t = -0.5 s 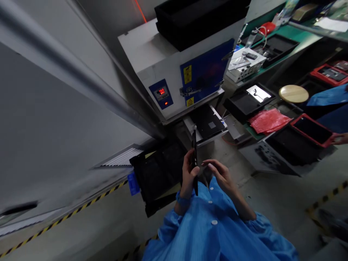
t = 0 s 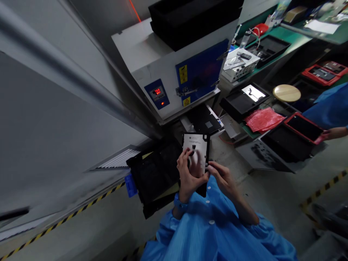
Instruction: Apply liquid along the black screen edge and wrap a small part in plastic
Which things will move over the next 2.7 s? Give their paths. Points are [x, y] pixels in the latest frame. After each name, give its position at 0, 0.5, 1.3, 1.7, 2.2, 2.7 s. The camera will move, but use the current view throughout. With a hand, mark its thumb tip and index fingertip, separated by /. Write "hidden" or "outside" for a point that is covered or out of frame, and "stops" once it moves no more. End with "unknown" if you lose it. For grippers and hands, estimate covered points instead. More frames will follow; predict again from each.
black tablet screen panel: [196, 161] [200, 161] [185, 165] [181, 165] [185, 165] [188, 164]
left hand: [207, 169]/[192, 150] [213, 174]/[190, 151] [198, 160]/[209, 162] [193, 161]/[206, 159] [199, 161]/[208, 157] [201, 161]/[210, 158]
right hand: [207, 165]/[201, 168] [209, 167]/[209, 174] [218, 169]/[211, 175] [220, 171]/[215, 178] [218, 169]/[216, 177] [219, 168]/[218, 176]

